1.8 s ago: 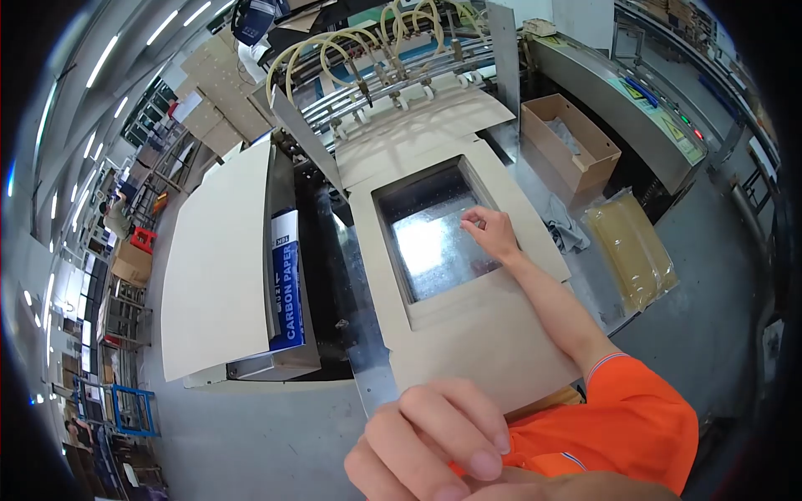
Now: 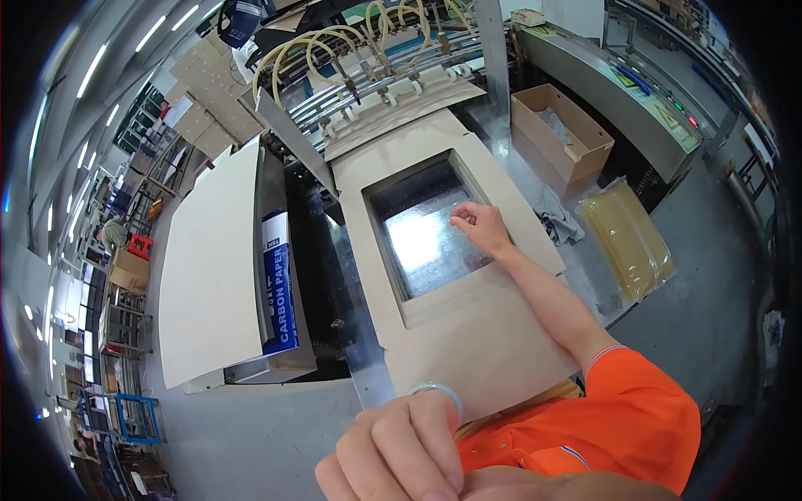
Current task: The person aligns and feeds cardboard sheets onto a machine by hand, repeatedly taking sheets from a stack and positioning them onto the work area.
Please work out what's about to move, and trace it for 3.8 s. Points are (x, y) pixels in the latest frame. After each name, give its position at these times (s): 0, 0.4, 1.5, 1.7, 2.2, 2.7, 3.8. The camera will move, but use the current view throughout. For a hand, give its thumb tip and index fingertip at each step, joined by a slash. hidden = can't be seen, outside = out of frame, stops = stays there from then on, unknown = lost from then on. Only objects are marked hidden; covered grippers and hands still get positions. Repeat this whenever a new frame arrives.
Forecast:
left hand: outside outside (435, 312)/(414, 298) stops
right hand: (455, 221)/(455, 217) (456, 220)/(456, 218) (450, 215)/(459, 221) (465, 195)/(468, 201) (557, 217)/(560, 211) (550, 215)/(559, 213) (530, 216)/(534, 207)

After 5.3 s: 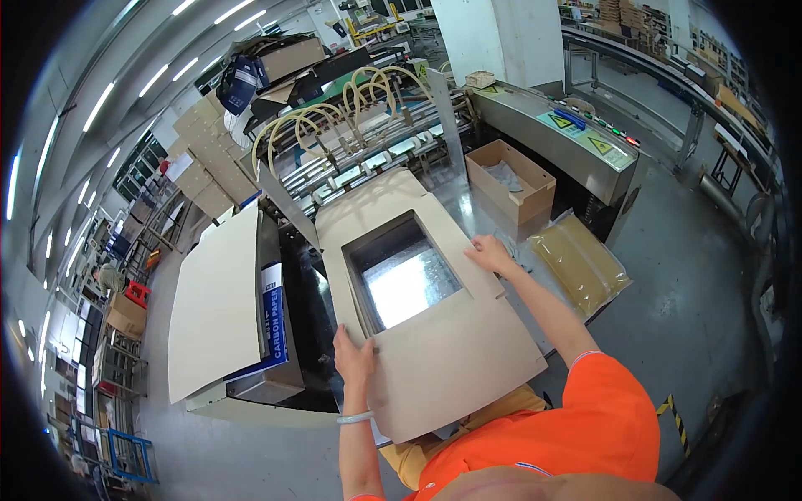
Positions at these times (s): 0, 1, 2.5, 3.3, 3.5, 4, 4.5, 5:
cardboard sheet with window cutout: (419, 298) (415, 299) (403, 282) (391, 271) (389, 268) (375, 266) (373, 263) (369, 259)
left hand: (369, 341)/(342, 327) (337, 325)/(337, 323) (335, 303)/(336, 300) (341, 322)/(345, 320) (337, 326)/(346, 323) (322, 334)/(342, 318) (375, 338)/(372, 323) (408, 345)/(393, 331)
right hand: (468, 251)/(476, 253) (455, 232)/(461, 231) (448, 222)/(454, 219) (466, 249)/(468, 246) (477, 246)/(472, 248) (498, 261)/(470, 265) (430, 304)/(424, 306) (417, 296)/(414, 302)

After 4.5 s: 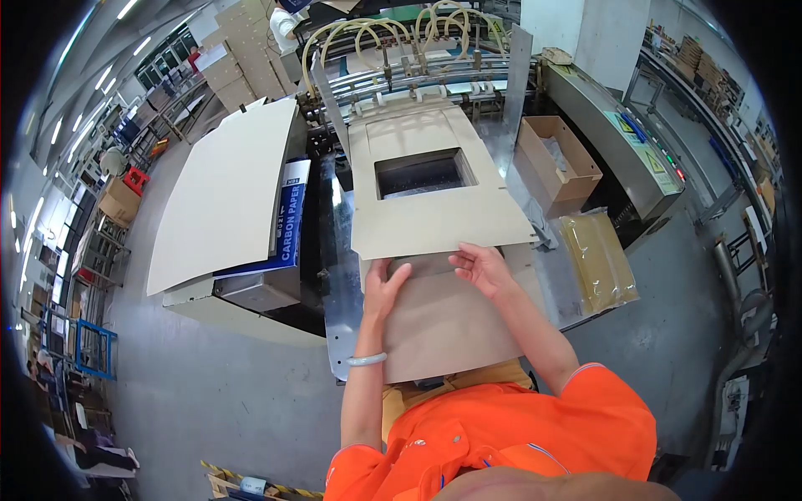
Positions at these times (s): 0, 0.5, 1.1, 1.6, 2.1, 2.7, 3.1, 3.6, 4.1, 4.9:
cardboard sheet with window cutout: (427, 182) (421, 177) (413, 168) (405, 157) (403, 151) (402, 142) (400, 133) (406, 141) (377, 157) (377, 157)
left hand: (401, 263)/(397, 247) (426, 281)/(413, 263) (424, 280)/(412, 264) (425, 280)/(412, 265) (424, 280)/(412, 265) (424, 279)/(412, 265) (423, 279)/(411, 265) (421, 278)/(412, 266) (421, 277)/(411, 265) (415, 279)/(405, 263)
right hand: (464, 244)/(456, 245) (454, 232)/(448, 238) (448, 216)/(442, 221) (443, 202)/(438, 204) (438, 190)/(434, 191) (433, 178)/(429, 180) (431, 172)/(427, 173) (432, 182)/(427, 185) (389, 216)/(388, 220) (291, 228)/(301, 230)

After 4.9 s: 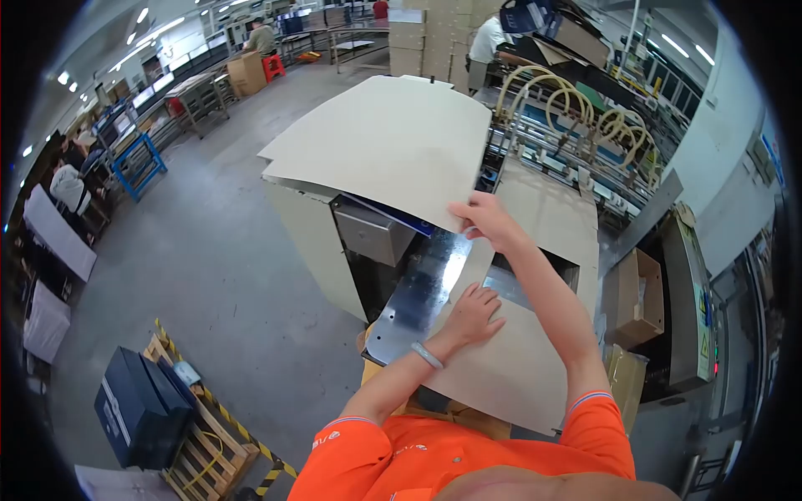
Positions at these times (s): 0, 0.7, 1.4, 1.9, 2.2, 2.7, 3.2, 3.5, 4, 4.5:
plain cardboard sheet: (382, 144) (484, 263) (515, 296) (578, 267) (581, 288) (566, 270) (552, 268) (554, 261) (559, 262) (562, 254)
left hand: (500, 317)/(500, 300) (388, 247)/(411, 244) (431, 283)/(427, 273) (459, 281)/(461, 283) (469, 283)/(469, 283) (481, 283)/(480, 282) (491, 283)/(489, 282) (497, 285)/(496, 282) (494, 309)/(494, 299) (495, 309)/(495, 301)
right hand: (454, 208)/(460, 215) (591, 308)/(591, 318) (628, 313)/(629, 311) (715, 313)/(715, 305) (703, 297)/(705, 299) (669, 244)/(673, 235) (550, 338)/(540, 339) (566, 322)/(554, 323) (570, 318)/(561, 320) (572, 303)/(564, 305)

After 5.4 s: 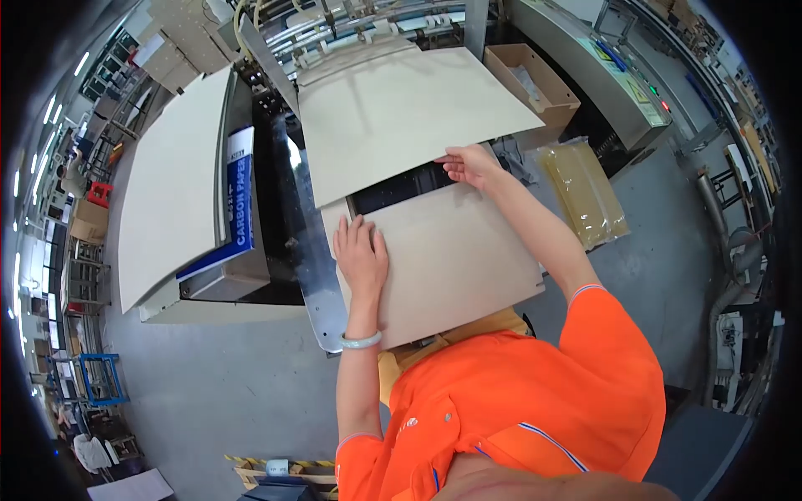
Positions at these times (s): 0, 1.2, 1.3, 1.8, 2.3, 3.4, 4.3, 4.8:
plain cardboard sheet: (407, 115) (395, 93) (394, 92) (396, 86) (395, 83) (378, 58) stops
right hand: (447, 149)/(441, 155) (436, 131)/(433, 134) (435, 128)/(432, 132) (425, 114)/(423, 117) (422, 113)/(420, 116) (421, 112)/(419, 115) (526, 177)/(532, 172) (525, 175)/(531, 170)

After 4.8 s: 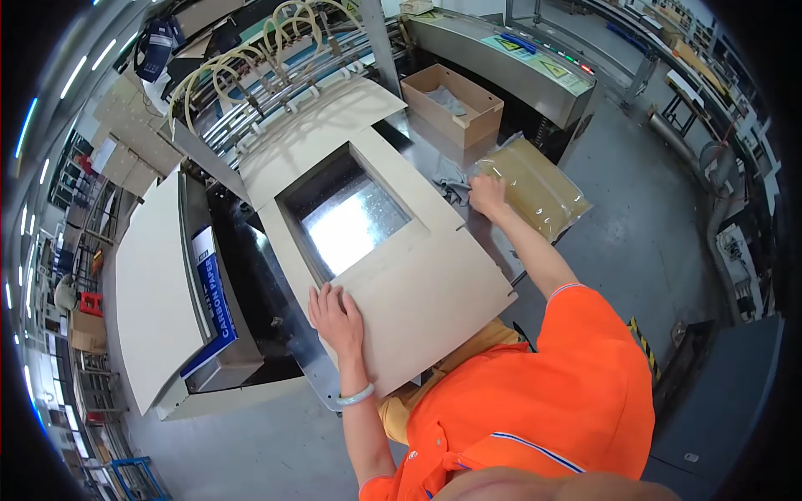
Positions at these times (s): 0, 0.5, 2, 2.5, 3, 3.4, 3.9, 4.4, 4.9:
left hand: (346, 298)/(341, 290) (346, 297)/(341, 290) (337, 298)/(333, 293) (339, 298)/(335, 293) (336, 300)/(324, 290) (328, 303)/(294, 295) (309, 302)/(278, 297) (301, 312)/(298, 308) (294, 306)/(295, 301)
right hand: (470, 192)/(475, 186) (433, 205)/(439, 199) (432, 192)/(430, 184) (432, 196)/(437, 199) (430, 196)/(439, 200) (431, 199)/(435, 198) (429, 200)/(433, 199) (430, 197)/(433, 196) (428, 189)/(426, 187)

